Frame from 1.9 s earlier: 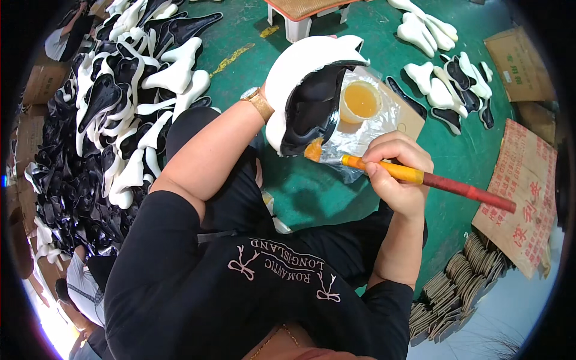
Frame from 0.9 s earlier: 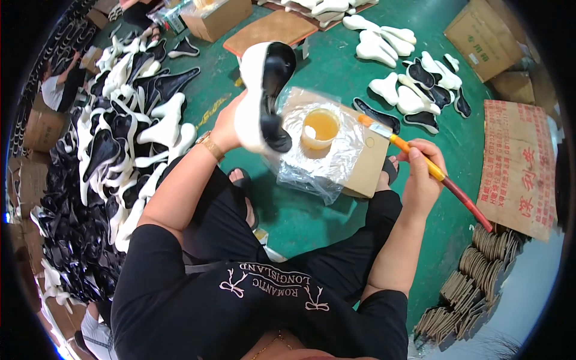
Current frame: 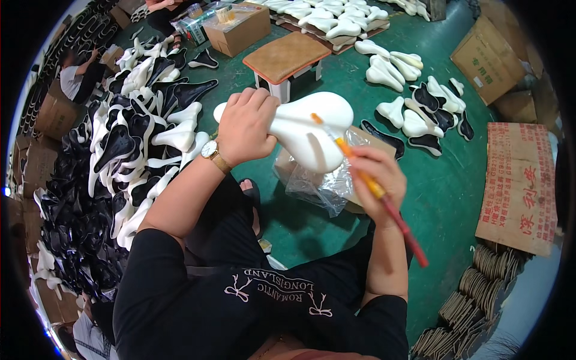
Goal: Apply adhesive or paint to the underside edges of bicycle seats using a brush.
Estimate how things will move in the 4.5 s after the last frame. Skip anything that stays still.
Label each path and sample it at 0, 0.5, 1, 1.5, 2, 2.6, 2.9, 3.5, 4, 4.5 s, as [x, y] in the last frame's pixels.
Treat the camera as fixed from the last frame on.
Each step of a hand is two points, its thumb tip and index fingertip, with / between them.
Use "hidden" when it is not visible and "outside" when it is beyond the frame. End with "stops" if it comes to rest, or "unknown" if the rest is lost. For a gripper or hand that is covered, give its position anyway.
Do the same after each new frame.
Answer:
red and yellow handled brush: [371, 184] [355, 183] [449, 188] [396, 174] hidden hidden hidden hidden [345, 117] [334, 129]
white and black bicycle seat: [301, 126] [312, 129] [386, 33] hidden hidden hidden hidden hidden hidden hidden
white and black bicycle seat: [140, 220] [140, 220] [140, 220] [140, 220] [140, 220] [140, 220] [140, 220] [155, 218] [119, 168] [235, 170]
cardboard box with plastic sheet and glue cup: [328, 178] [328, 178] [328, 178] [328, 178] [324, 161] [291, 157] [297, 156] stops
left hand: [268, 129]/[276, 106] [275, 131]/[285, 109] [369, 27]/[357, 17] [273, 100]/[276, 111] [282, 132]/[276, 145] [232, 120]/[228, 126] [143, 170]/[135, 164] [159, 232]/[147, 217] [118, 182]/[141, 172] [225, 162]/[239, 182]
right hand: [357, 173]/[354, 166] [345, 172]/[339, 167] [439, 171]/[439, 167] [399, 170]/[403, 160] [389, 167]/[394, 160] [365, 140]/[368, 132] [377, 94]/[382, 86] [327, 63]/[336, 53] [323, 108]/[318, 108] [304, 128]/[304, 126]

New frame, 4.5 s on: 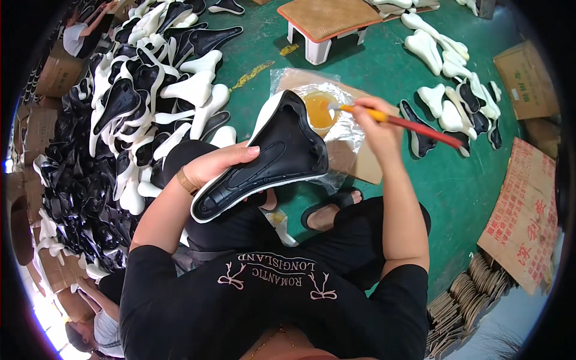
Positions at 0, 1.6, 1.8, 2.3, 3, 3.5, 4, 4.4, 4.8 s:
red and yellow handled brush: [392, 120] [391, 112] [388, 117] [390, 109] [367, 137] [344, 165] [397, 125] [378, 109] [397, 112]
white and black bicycle seat: [270, 153] [260, 123] [264, 120] [268, 104] [280, 95] [276, 88] [248, 73] [211, 128] [237, 152]
left hand: [256, 141]/[270, 163] [247, 132]/[260, 112] [253, 148]/[260, 111] [268, 145]/[256, 91] [285, 123]/[269, 79] [270, 85]/[272, 68] [258, 91]/[241, 60] [253, 131]/[244, 111] [277, 130]/[273, 110]
right hand: [357, 109]/[356, 105] [358, 107]/[356, 102] [355, 111]/[351, 106] [357, 103]/[357, 102] [330, 129]/[329, 125] [307, 156]/[305, 151] [356, 113]/[356, 110] [347, 109]/[348, 107] [363, 108]/[365, 104]

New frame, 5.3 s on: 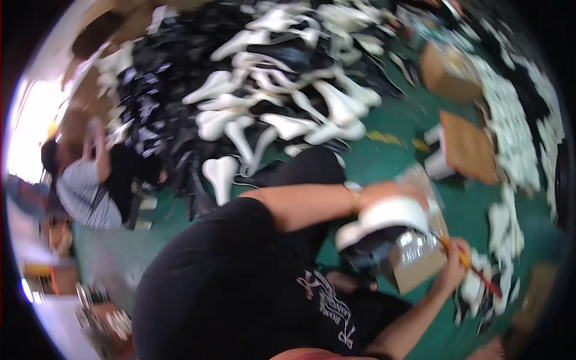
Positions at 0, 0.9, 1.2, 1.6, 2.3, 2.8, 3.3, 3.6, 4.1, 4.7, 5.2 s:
red and yellow handled brush: [466, 262] [464, 262] [454, 272] [434, 284] [442, 283] [446, 250] [448, 260] [448, 265] [467, 279] [462, 284] [478, 265]
white and black bicycle seat: [383, 232] [384, 215] [388, 207] [390, 197] [387, 175] [420, 141] [420, 198] [423, 197] [423, 185] hidden hidden
left hand: [406, 221]/[423, 211] [409, 211]/[428, 204] [411, 210]/[431, 202] [416, 190]/[431, 180] [401, 140]/[418, 142] [386, 131]/[404, 113] [400, 172]/[420, 164] [400, 171]/[421, 161] [396, 163]/[415, 151] [412, 115]/[412, 104] [289, 142]/[290, 118]
right hand: [451, 243]/[451, 243] [447, 241]/[448, 239] [433, 256]/[434, 253] [413, 267]/[416, 263] [428, 257]/[433, 255] [432, 234]/[434, 231] [440, 238]/[445, 234] [447, 244]/[453, 240] [460, 253]/[460, 254] [457, 267]/[461, 263] [478, 258]/[479, 253]

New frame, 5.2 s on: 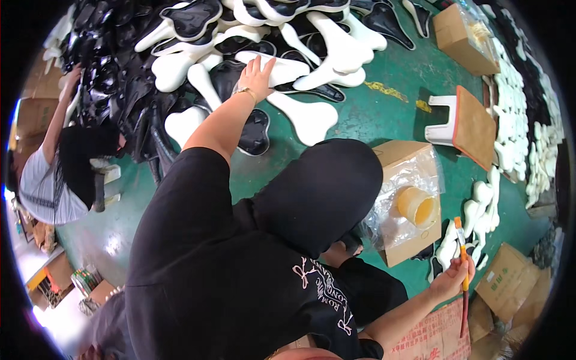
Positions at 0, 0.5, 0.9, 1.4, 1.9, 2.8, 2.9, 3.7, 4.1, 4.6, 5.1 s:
red and yellow handled brush: [464, 270] [461, 281] [441, 261] [444, 263] [446, 280] [446, 277] [445, 266] [447, 275] [442, 265] [441, 267] [446, 275]
white and black bicycle seat: [277, 70] [248, 54] [290, 43] [388, 185] [386, 202] [397, 189] [402, 184] [410, 185] [410, 188] [409, 173] [420, 183]
left hand: [268, 86]/[271, 58] [223, 32]/[239, 32] [294, 105]/[303, 76] [418, 201]/[401, 203] [409, 234]/[409, 216] [392, 232]/[421, 192] [392, 226]/[420, 184] [389, 221]/[425, 182] [391, 221]/[430, 187] [392, 210]/[420, 167] [401, 222]/[434, 175]
right hand: [466, 264]/[468, 258] [462, 265]/[465, 260] [436, 240]/[440, 237] [441, 242]/[442, 238] [443, 257]/[446, 255] [438, 257]/[438, 255] [439, 246]/[440, 243] [438, 252]/[440, 251] [433, 246]/[436, 244] [440, 246]/[443, 244] [444, 253]/[447, 251]

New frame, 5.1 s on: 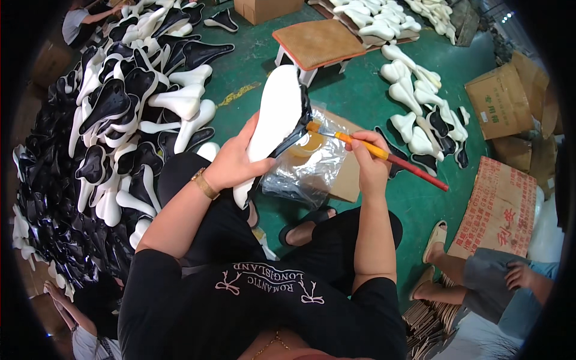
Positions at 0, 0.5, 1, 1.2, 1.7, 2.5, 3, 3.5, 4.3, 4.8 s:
red and yellow handled brush: [383, 154] [361, 167] [353, 144] [378, 142] [367, 153] [378, 149] [370, 163] [386, 147] [387, 144] [392, 141]
white and black bicycle seat: [275, 124] [281, 125] [288, 102] [294, 102] [307, 100] [312, 98] [304, 92] [279, 71] [245, 156] [263, 163]
left hand: [271, 163]/[261, 109] [280, 163]/[267, 107] [282, 103]/[274, 85] [288, 104]/[279, 87] [302, 105]/[295, 86] [305, 101]/[301, 82] [296, 86]/[295, 74] [288, 97]/[266, 61] [285, 139]/[293, 119] [292, 146]/[305, 125]
right hand: [353, 142]/[355, 137] [328, 158]/[329, 152] [330, 141]/[332, 137] [347, 135]/[348, 132] [339, 143]/[340, 138] [349, 135]/[352, 131] [332, 164]/[333, 161] [352, 138]/[353, 135] [353, 131]/[354, 130] [361, 129]/[361, 129]

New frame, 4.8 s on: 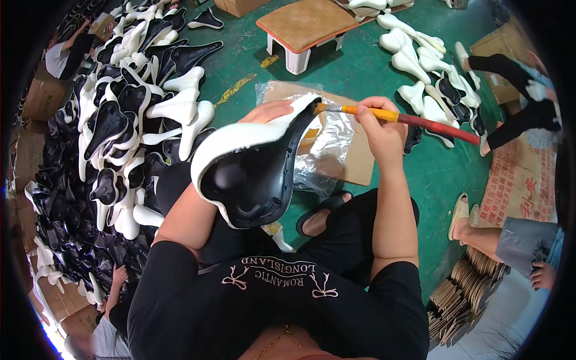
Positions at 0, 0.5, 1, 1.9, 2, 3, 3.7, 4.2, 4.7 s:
red and yellow handled brush: [396, 117] [388, 118] [380, 113] [372, 161] [370, 165] [390, 137] [387, 125] [400, 130] [384, 133]
white and black bicycle seat: [255, 162] [264, 159] [257, 149] [259, 141] [260, 140] [235, 118] [246, 101] [270, 105] [271, 99]
left hand: [283, 138]/[293, 114] [286, 142]/[294, 112] [279, 122]/[287, 100] [276, 111]/[280, 87] [274, 107]/[277, 84] [220, 85]/[228, 67] [210, 108]/[215, 82] [236, 110]/[239, 84] [234, 108]/[238, 81]
right hand: [358, 108]/[359, 108] [354, 115]/[353, 115] [343, 112]/[345, 109] [328, 166]/[330, 163] [326, 170]/[327, 166] [353, 126]/[356, 119] [352, 117]/[355, 111] [357, 113]/[360, 109] [346, 121]/[350, 117]

